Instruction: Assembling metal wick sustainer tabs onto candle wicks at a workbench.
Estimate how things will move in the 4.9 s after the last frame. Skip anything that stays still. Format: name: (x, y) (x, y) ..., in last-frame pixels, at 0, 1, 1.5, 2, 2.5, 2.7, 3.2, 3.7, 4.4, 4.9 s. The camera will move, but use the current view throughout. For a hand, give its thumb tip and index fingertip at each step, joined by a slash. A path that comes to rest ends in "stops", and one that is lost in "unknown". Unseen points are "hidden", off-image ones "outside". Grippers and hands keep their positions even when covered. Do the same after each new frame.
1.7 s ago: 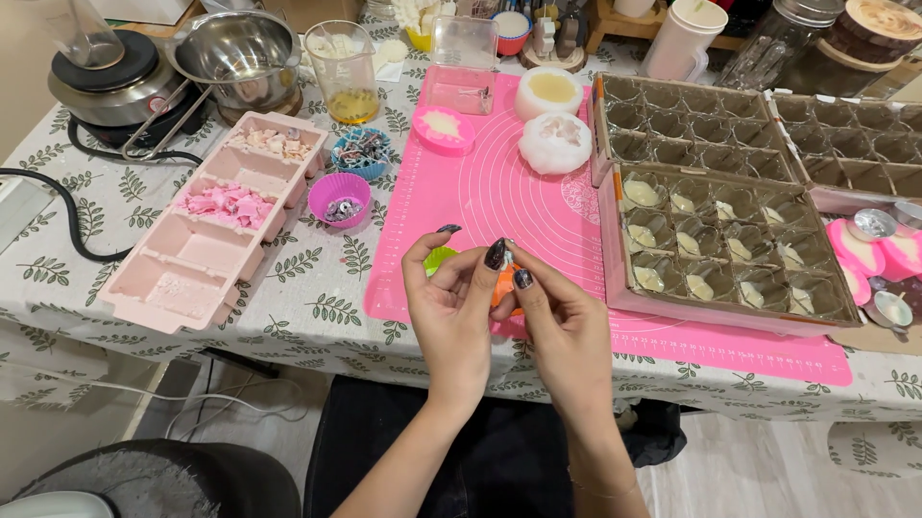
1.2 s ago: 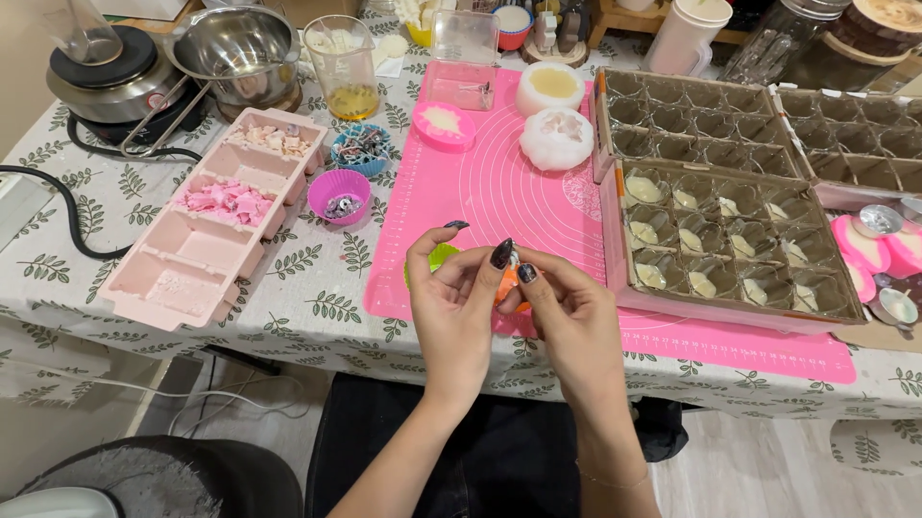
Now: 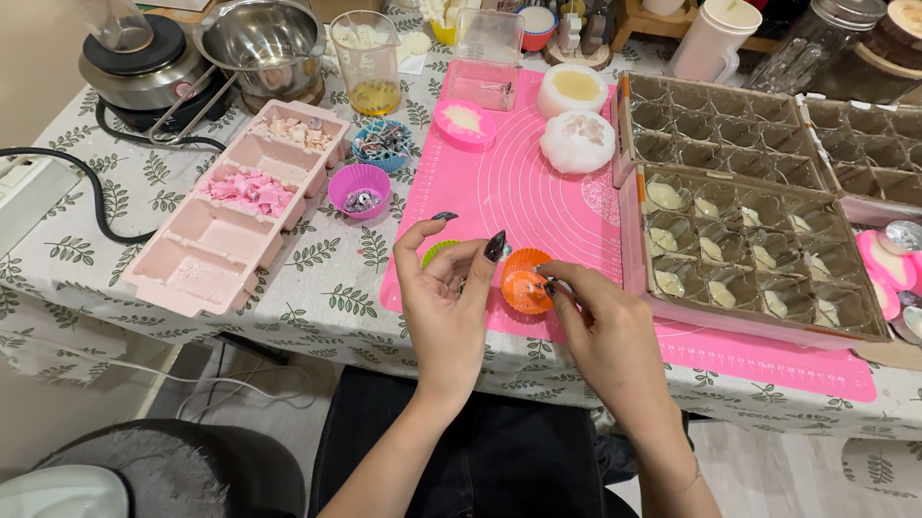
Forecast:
slim metal craft tool: (562, 289) hidden hidden hidden hidden hidden (569, 310) hidden hidden hidden
short wick with metal tab: (506, 250) (529, 274) (525, 268) (520, 267) (523, 270) stops
left hand: (492, 252)/(447, 223) (511, 273)/(480, 232) (508, 266)/(475, 240) (503, 266)/(469, 245) (506, 267)/(471, 247) (506, 268)/(469, 248) (513, 267)/(476, 239) (509, 267)/(479, 232) (514, 268)/(482, 231) (511, 272)/(468, 228)
right hand: (558, 292)/(550, 268) (563, 301)/(550, 274) (539, 299)/(535, 266) (534, 300)/(532, 264) (535, 299)/(532, 264) (537, 298)/(534, 266) (549, 292)/(551, 265) (544, 299)/(539, 265) (547, 294)/(535, 267) (540, 299)/(530, 263)

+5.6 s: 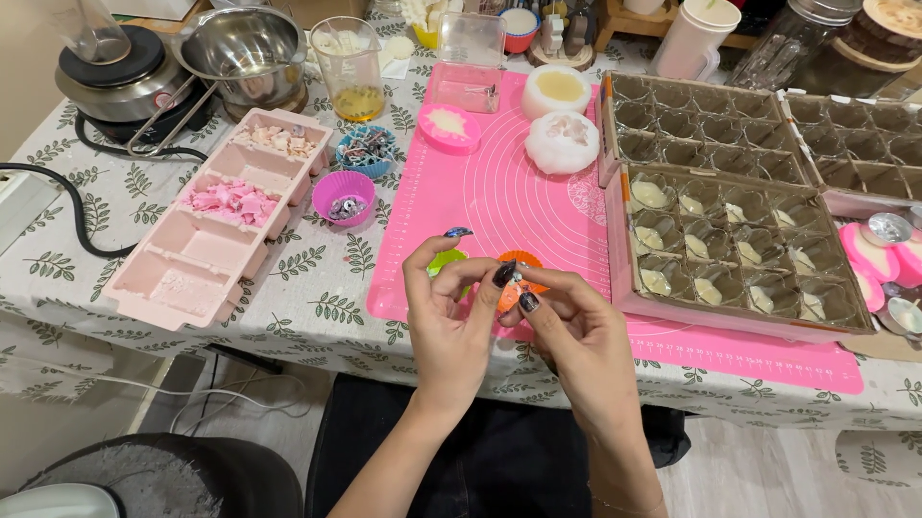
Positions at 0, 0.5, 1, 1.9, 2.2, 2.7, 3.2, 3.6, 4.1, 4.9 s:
short wick with metal tab: (517, 275) (516, 266) (479, 257) (338, 208) hidden hidden hidden hidden hidden hidden
short wick with metal tab: hidden hidden hidden hidden hidden hidden hidden (435, 264) (449, 252) (517, 270)
left hand: (497, 278)/(456, 239) (500, 272)/(460, 239) (462, 264)/(422, 228) (330, 199)/(300, 150) (347, 135)/(332, 97) (413, 199)/(404, 142) (455, 300)/(467, 240) (422, 259)/(416, 213) (438, 254)/(417, 212) (495, 285)/(453, 241)
right hand: (528, 307)/(523, 273) (536, 293)/(530, 257) (543, 289)/(544, 254) (534, 298)/(543, 278) (535, 290)/(539, 268) (537, 284)/(545, 268) (532, 287)/(540, 274) (536, 289)/(542, 273) (535, 288)/(533, 273) (532, 309)/(539, 264)

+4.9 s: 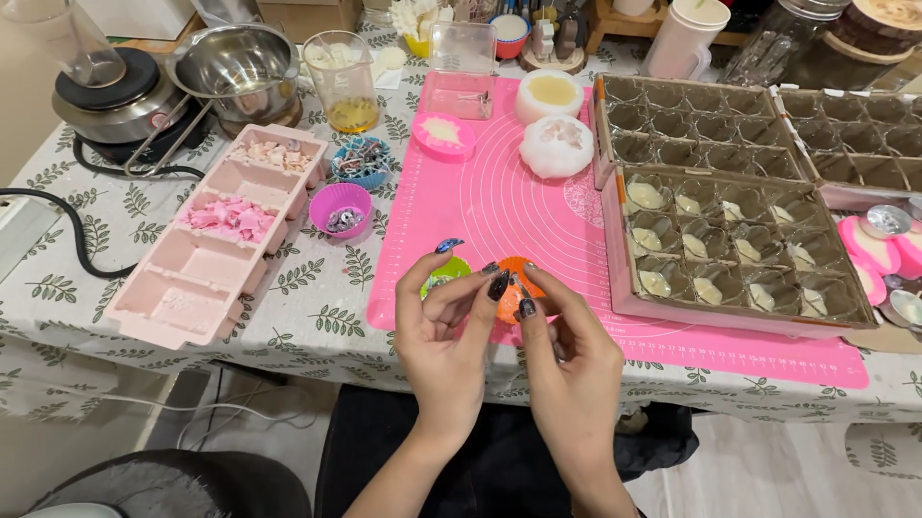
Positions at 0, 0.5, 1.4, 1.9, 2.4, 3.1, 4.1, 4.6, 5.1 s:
left hand: (490, 294)/(447, 251) (504, 293)/(452, 255) (495, 290)/(445, 251) (495, 293)/(442, 255) (490, 289)/(441, 252) (338, 133)/(322, 110) (432, 294)/(433, 278) (425, 283)/(426, 268) (420, 307)/(416, 287)
right hand: (529, 316)/(534, 271) (531, 306)/(532, 262) (534, 308)/(523, 278) (532, 303)/(531, 274) (541, 302)/(529, 275) (534, 290)/(530, 273) stops

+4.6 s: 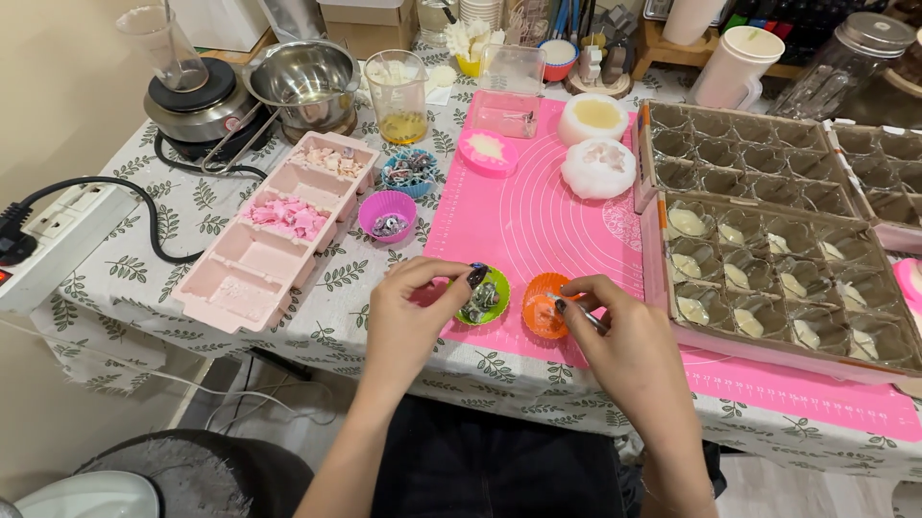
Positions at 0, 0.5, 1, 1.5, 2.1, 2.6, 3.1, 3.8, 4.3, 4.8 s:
short wick with metal tab: (480, 285) (480, 293) (408, 157) hidden hidden hidden hidden hidden hidden hidden
short wick with metal tab: hidden hidden hidden hidden (480, 292) (470, 281) (472, 277) (401, 152) hidden hidden
left hand: (465, 286)/(467, 271) (460, 308)/(459, 288) (397, 150)/(398, 143) (403, 158)/(392, 120) (468, 286)/(466, 278) (452, 282)/(452, 271) (450, 284)/(451, 267) (389, 153)/(383, 147) (418, 165)/(407, 136) (486, 300)/(485, 288)

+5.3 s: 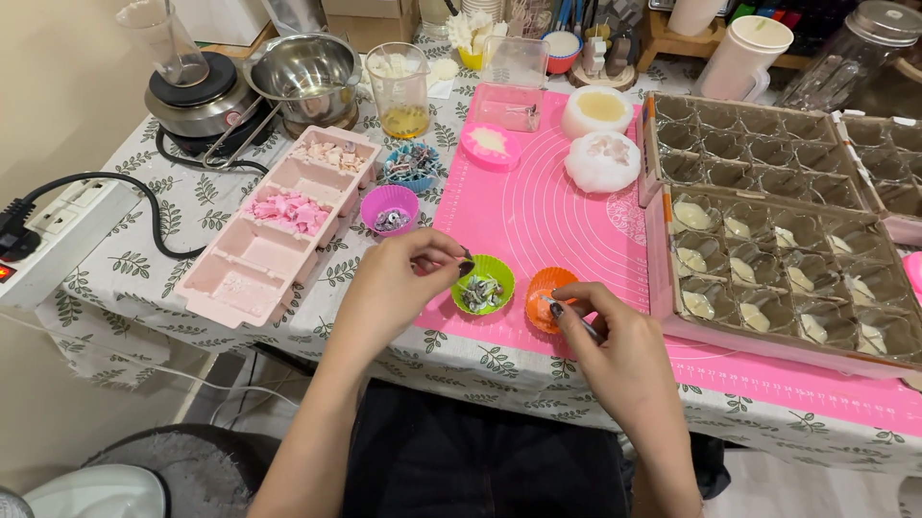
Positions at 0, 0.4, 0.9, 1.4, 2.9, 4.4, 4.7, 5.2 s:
slim metal craft tool: (583, 325) (582, 328) (582, 328) (583, 328) (583, 329) (608, 331) hidden hidden
short wick with metal tab: hidden hidden (475, 274) (407, 145) hidden hidden hidden hidden
small bunch of tabbed wicks: hidden hidden hidden hidden (474, 264) (545, 309) (553, 303) (551, 296)
left hand: (456, 270)/(459, 259) (483, 298)/(491, 282) (461, 269)/(458, 260) (394, 140)/(387, 133) (455, 272)/(456, 261) (536, 319)/(559, 300) (542, 318)/(567, 306) (542, 309)/(561, 290)
right hand: (564, 312)/(566, 296) (561, 314)/(561, 295) (561, 317)/(562, 299) (561, 316)/(563, 297) (559, 315)/(561, 296) (586, 334)/(566, 293) (582, 316)/(568, 285) (589, 302)/(576, 276)

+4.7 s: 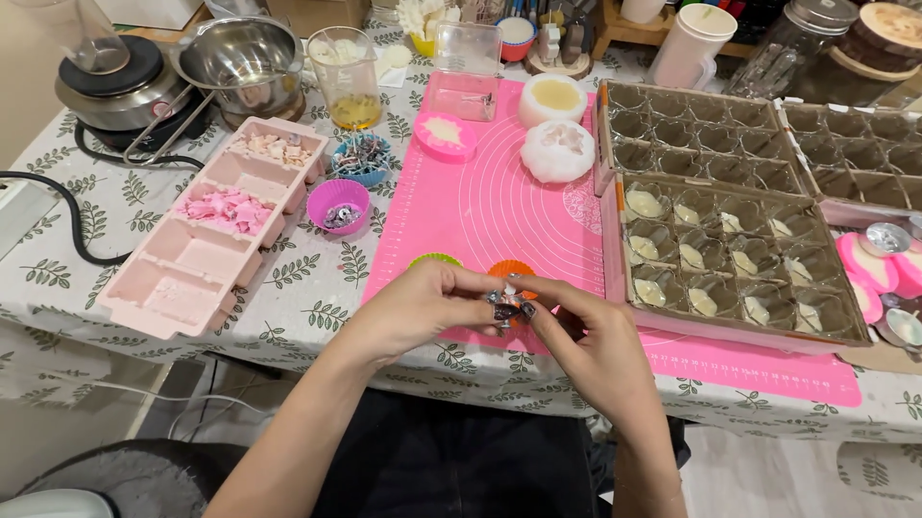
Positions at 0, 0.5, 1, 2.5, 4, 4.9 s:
slim metal craft tool: hidden hidden hidden (552, 305) (550, 290) (548, 267)
small bunch of tabbed wicks: (504, 298) (502, 291) (507, 294) (490, 288) (472, 285) (483, 292)
left hand: (493, 315)/(519, 300) (493, 305)/(513, 284) (500, 310)/(524, 298) (489, 304)/(511, 271) (474, 299)/(498, 278) (475, 306)/(496, 289)
right hand: (532, 311)/(519, 279) (539, 295)/(527, 270) (534, 307)/(519, 276) (539, 306)/(532, 265) (543, 292)/(535, 261) (522, 277)/(509, 267)

